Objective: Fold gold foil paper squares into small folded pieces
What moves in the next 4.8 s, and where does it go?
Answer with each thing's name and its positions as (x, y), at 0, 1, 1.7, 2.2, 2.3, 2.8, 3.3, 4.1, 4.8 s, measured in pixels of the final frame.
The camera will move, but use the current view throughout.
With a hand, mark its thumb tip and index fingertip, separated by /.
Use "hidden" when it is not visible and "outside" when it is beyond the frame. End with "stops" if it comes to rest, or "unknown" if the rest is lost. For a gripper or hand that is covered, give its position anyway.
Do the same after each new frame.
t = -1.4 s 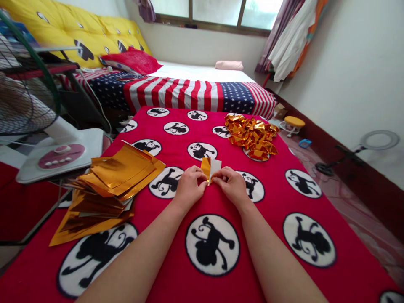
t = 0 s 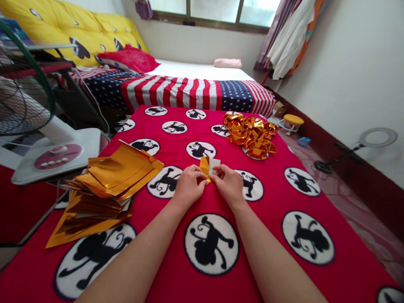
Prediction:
right hand: (212, 175)/(213, 170) (212, 176)/(213, 170) (211, 173)/(215, 172) (217, 172)/(218, 172) (223, 171)/(220, 170) (211, 178)/(210, 180) (209, 178)/(210, 180) (213, 177)/(211, 178) (204, 160)/(206, 156)

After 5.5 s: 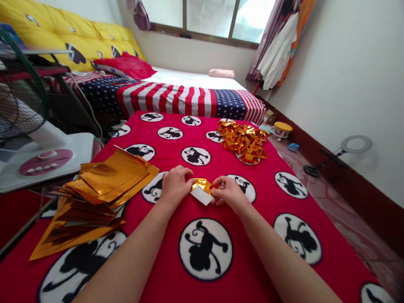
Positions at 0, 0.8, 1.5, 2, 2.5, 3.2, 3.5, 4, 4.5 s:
small folded gold foil paper: (203, 190) (202, 183) (203, 181) (206, 174) stops
left hand: (194, 179)/(193, 177) (198, 179)/(200, 179) (203, 181)/(203, 181) (202, 181)/(205, 183) (199, 185)/(203, 184) (203, 186)/(202, 187) (202, 185)/(203, 186) stops
right hand: (211, 192)/(212, 186) (206, 183)/(209, 184) (214, 188)/(207, 184) (212, 190)/(208, 178) (210, 188)/(207, 189) (209, 185)/(211, 189) (211, 183)/(212, 187) stops

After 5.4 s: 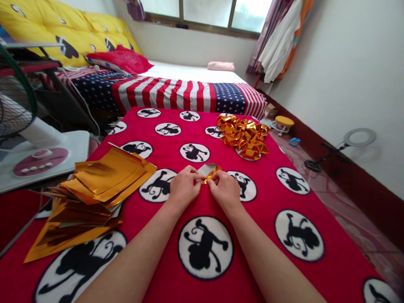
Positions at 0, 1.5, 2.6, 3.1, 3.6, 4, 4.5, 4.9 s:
small folded gold foil paper: (208, 173) (199, 173) (202, 173) stops
left hand: (202, 180)/(206, 178) (190, 176)/(199, 173) (200, 183)/(204, 186) (199, 180)/(201, 180) stops
right hand: (210, 180)/(213, 182) (212, 179)/(202, 182) stops

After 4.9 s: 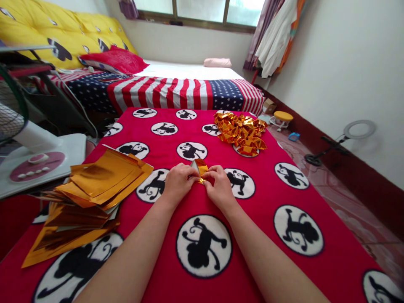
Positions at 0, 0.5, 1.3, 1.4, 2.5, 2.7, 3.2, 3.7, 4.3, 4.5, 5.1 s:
left hand: (198, 177)/(198, 178) (198, 177)/(199, 178) (199, 177)/(200, 177) (198, 177)/(200, 177) (185, 169)/(189, 167) (187, 169)/(191, 160) (192, 174)/(196, 173) (190, 177)/(197, 177) (191, 176)/(197, 175) stops

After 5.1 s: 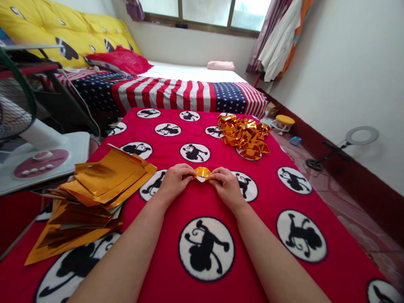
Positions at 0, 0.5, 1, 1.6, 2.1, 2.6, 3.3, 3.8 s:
right hand: (210, 180)/(206, 179) (212, 177)/(211, 175) (212, 176)/(210, 176) (212, 172)/(210, 177) stops

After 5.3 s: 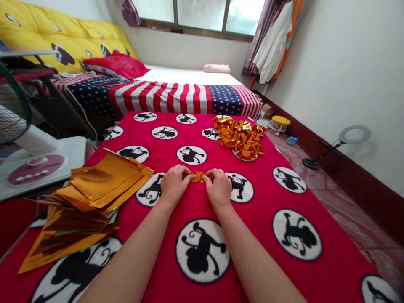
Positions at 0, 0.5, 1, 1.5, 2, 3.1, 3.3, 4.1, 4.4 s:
right hand: (206, 175)/(207, 177) (205, 173)/(203, 174) (201, 174)/(199, 179) (196, 177)/(195, 177) (200, 176)/(197, 182) (205, 173)/(203, 177) stops

